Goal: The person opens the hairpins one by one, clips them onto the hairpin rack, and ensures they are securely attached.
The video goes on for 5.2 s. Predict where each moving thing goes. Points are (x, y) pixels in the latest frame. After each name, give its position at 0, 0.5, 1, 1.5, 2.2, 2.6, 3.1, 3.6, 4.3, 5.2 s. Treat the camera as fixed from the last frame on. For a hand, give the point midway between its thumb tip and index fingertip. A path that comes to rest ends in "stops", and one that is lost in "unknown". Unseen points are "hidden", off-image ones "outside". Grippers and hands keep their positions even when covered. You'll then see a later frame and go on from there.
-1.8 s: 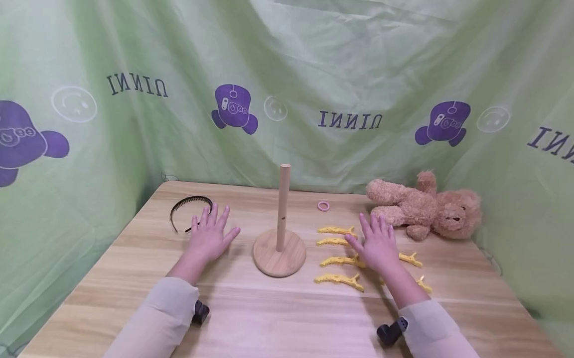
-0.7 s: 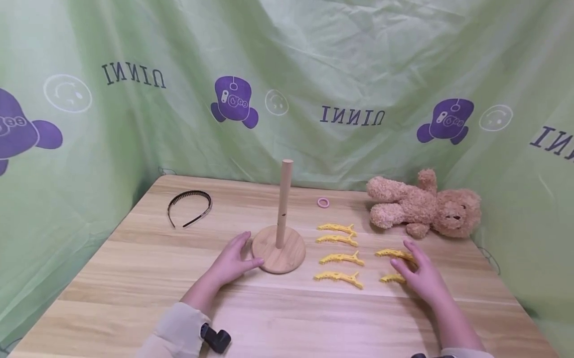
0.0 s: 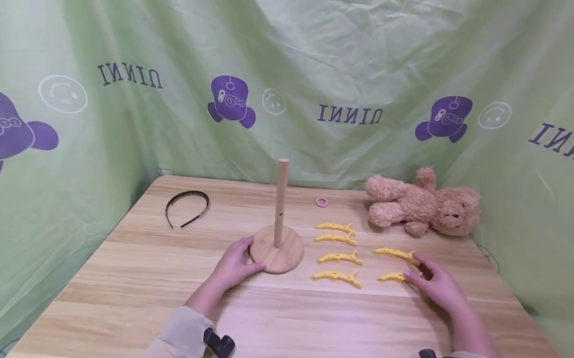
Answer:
yellow hair clip: (399, 277) (400, 277) (403, 274) (406, 259) (339, 238) (304, 232) (283, 232) stops
right hand: (412, 264) (413, 273) (416, 280) (420, 267) (345, 249) (313, 242) (292, 240) (290, 242) (353, 239) (401, 250)

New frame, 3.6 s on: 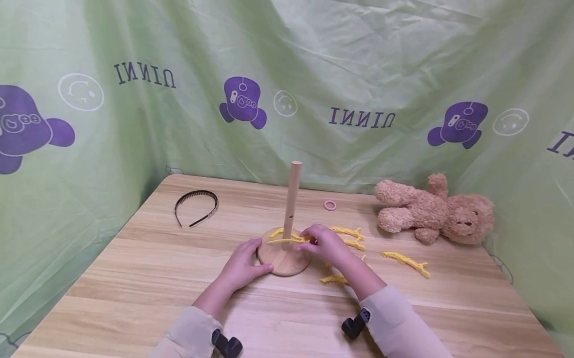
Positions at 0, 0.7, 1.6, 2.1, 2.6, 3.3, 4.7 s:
yellow hair clip: (406, 261) (406, 261) (406, 261) (404, 258) (407, 261) (409, 254) (296, 227)
right hand: (299, 245) (362, 243) (411, 256) (410, 261) (421, 266) (425, 265) (311, 233)

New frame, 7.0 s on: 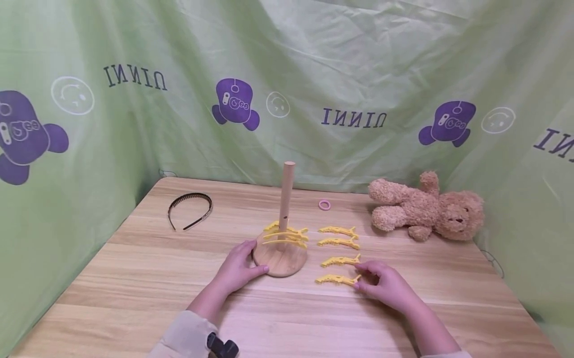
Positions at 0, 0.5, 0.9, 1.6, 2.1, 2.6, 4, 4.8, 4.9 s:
yellow hair clip: (340, 280) (340, 281) (341, 280) (341, 258) (324, 230) (294, 222) (288, 225) stops
right hand: (356, 278) (356, 283) (357, 284) (359, 266) (341, 238) (311, 226) (334, 236) (354, 256) (354, 258)

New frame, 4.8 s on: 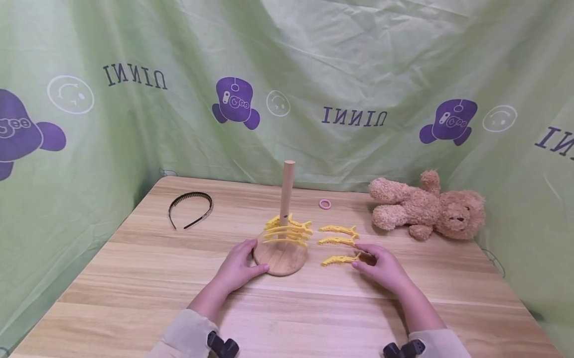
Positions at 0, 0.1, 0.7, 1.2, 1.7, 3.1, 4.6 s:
yellow hair clip: (343, 260) (343, 260) (343, 260) (342, 260) (343, 260) (335, 219) (288, 217)
right hand: (355, 255) (355, 257) (356, 260) (356, 262) (357, 263) (353, 227) (309, 217)

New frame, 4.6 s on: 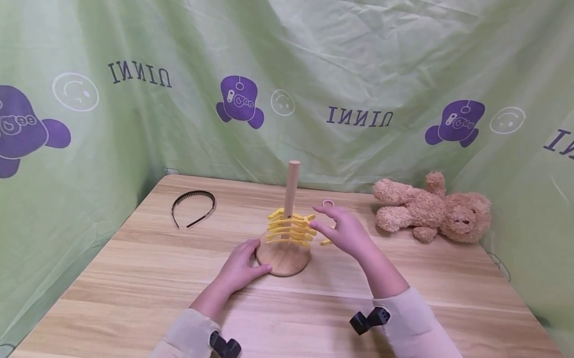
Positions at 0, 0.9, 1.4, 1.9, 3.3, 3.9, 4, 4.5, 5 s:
yellow hair clip: (342, 242) (342, 242) (342, 241) (343, 242) (343, 218) (311, 205) (303, 204) (291, 209) (292, 209)
right hand: (313, 217) (355, 236) (357, 243) (357, 250) (358, 227) (328, 211) (321, 210) (306, 213) (309, 214)

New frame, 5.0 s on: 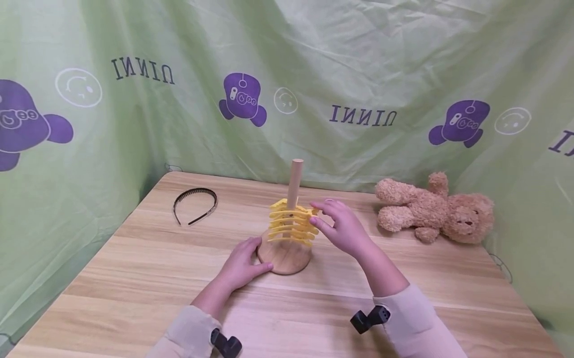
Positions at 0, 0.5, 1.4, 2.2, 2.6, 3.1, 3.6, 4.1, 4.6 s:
yellow hair clip: (342, 229) (342, 229) (343, 230) (346, 231) (347, 232) (347, 226) (340, 206) (336, 194) (301, 198)
right hand: (311, 213) (346, 206) (353, 229) (360, 237) (360, 241) (360, 235) (358, 219) (354, 204) (321, 206)

